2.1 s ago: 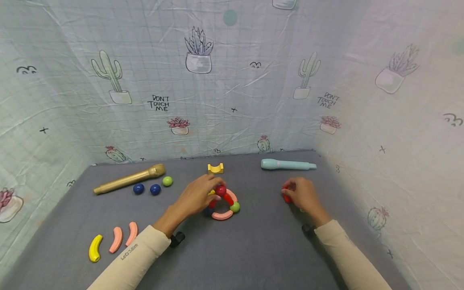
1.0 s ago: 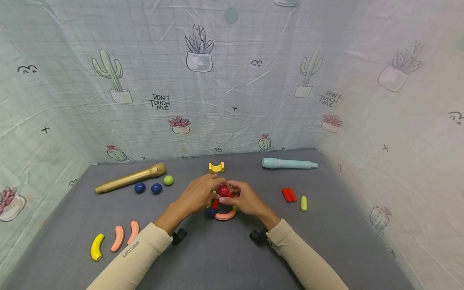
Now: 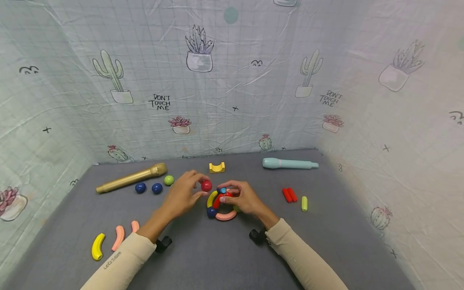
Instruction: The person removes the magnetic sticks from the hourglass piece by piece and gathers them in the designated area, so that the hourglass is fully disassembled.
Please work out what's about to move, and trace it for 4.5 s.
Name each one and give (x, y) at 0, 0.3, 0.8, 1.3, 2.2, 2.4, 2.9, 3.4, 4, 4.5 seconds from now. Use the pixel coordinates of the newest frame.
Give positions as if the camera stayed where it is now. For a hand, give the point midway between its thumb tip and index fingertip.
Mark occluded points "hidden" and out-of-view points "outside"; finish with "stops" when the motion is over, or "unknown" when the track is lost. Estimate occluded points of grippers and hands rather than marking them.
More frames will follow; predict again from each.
red ball: (207, 185) (178, 182) (134, 186) (126, 192) stops
short red stick: (228, 196) (228, 196) (228, 196) (228, 196) (229, 196) (229, 196) (230, 197) (239, 191) (274, 191) (278, 191)
left hand: (206, 188) (179, 184) (133, 188) (125, 193) (165, 189) (186, 198) (212, 211) stops
right hand: (218, 195) (218, 195) (218, 195) (218, 195) (225, 197) (228, 200) (229, 202) (237, 194) (274, 194) (273, 192)

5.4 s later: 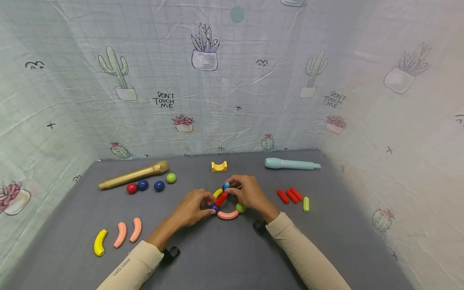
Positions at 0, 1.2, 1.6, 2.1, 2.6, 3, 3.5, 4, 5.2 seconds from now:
short red stick: (221, 199) (221, 199) (221, 199) (221, 199) (220, 200) (223, 197) (261, 192) (278, 197) (278, 196)
short light blue stick: (227, 186) (277, 194) (279, 194) (283, 195) stops
curved pink stick: (228, 216) (228, 216) (228, 216) (228, 216) (228, 216) (228, 216) (228, 216) (228, 216) (222, 208)
dark blue ball: (215, 209) (215, 209) (215, 209) (215, 209) (215, 209) (215, 209) (215, 209) (215, 209) (216, 198)
right hand: (224, 189) (272, 192) (265, 187) (221, 197) (219, 197) (225, 191) (257, 186) (273, 190) (221, 211)

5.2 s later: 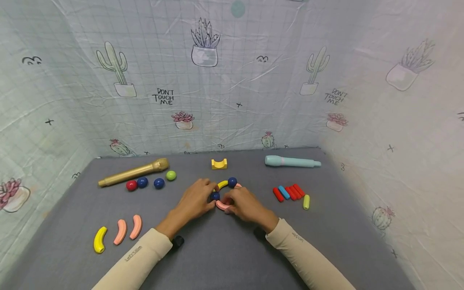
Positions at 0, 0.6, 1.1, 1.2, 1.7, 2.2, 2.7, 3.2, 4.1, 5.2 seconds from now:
curved pink stick: (223, 206) (226, 209) (231, 209) (230, 209) (198, 210) (160, 216) (143, 224) (141, 226) (136, 231) (136, 231)
curved pink stick: (239, 186) (240, 187) (241, 187) (242, 187) (244, 196) (243, 197) (241, 201) (238, 207) (225, 213) (216, 211)
green ball: hidden (239, 203) (240, 203) (239, 203) (237, 203) (236, 204) (231, 207) (226, 208) (209, 207) (118, 188)
dark blue ball: (216, 196) (214, 192) (213, 189) (213, 189) (216, 186) (216, 186) (218, 184) (221, 183) (230, 184) (233, 187)
dark blue ball: (232, 182) (235, 182) (236, 182) (236, 182) (239, 182) (239, 183) (242, 187) (245, 192) (238, 205) (231, 211)
curved yellow stick: (223, 184) (223, 182) (223, 182) (223, 182) (227, 179) (227, 180) (231, 181) (233, 182) (236, 189) (237, 205)
left hand: (215, 197) (219, 198) (231, 209) (231, 208) (200, 210) (163, 218) (146, 226) (180, 213) (215, 210) (121, 189)
right hand: (221, 209) (228, 207) (237, 205) (237, 205) (236, 202) (239, 200) (236, 198) (236, 199) (232, 209) (229, 213)

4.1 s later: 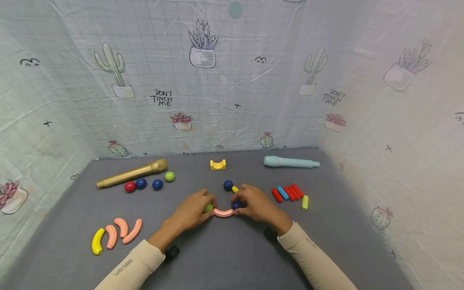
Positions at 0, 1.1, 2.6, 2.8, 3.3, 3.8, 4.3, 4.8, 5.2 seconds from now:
curved pink stick: (223, 213) (215, 212) (219, 213) (219, 213) (194, 211) (151, 220) (145, 226) (138, 233) (138, 233)
green ball: (208, 208) (116, 189) (119, 190) stops
dark blue ball: (228, 185) (232, 188) (232, 188) (234, 188) (233, 187) (235, 193) (237, 198) (233, 202) (233, 204)
dark blue ball: (236, 206) (230, 212) (228, 211) (226, 210) (226, 211) (224, 211) (215, 211) (207, 208) (202, 202)
curved yellow stick: (235, 189) (236, 206) (236, 205) (236, 205) (236, 202) (235, 203) (229, 210) (221, 213) (220, 212)
left hand: (213, 211) (119, 190) (218, 215) (220, 213) (196, 211) (155, 222) (168, 216) (213, 212) (206, 206)
right hand: (231, 209) (228, 214) (229, 212) (228, 212) (230, 199) (231, 201) (230, 204) (227, 208) (227, 209)

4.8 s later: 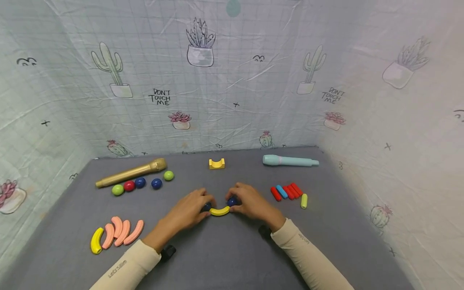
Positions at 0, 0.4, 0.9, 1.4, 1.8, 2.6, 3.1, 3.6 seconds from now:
dark blue ball: (232, 201) (232, 203) (232, 203) (232, 204) (231, 204) (225, 205) (226, 206) (216, 202)
dark blue ball: (206, 207) (200, 202) (159, 173) (155, 172) (156, 173) stops
curved yellow stick: (220, 212) (218, 211) (218, 211) (218, 212) (217, 212) (217, 214) (196, 216) (160, 227)
left hand: (211, 211) (204, 205) (164, 174) (158, 172) (163, 172) (215, 217) (198, 217) (163, 227)
right hand: (226, 207) (226, 208) (226, 209) (226, 209) (225, 209) (222, 208) (223, 207) (212, 204)

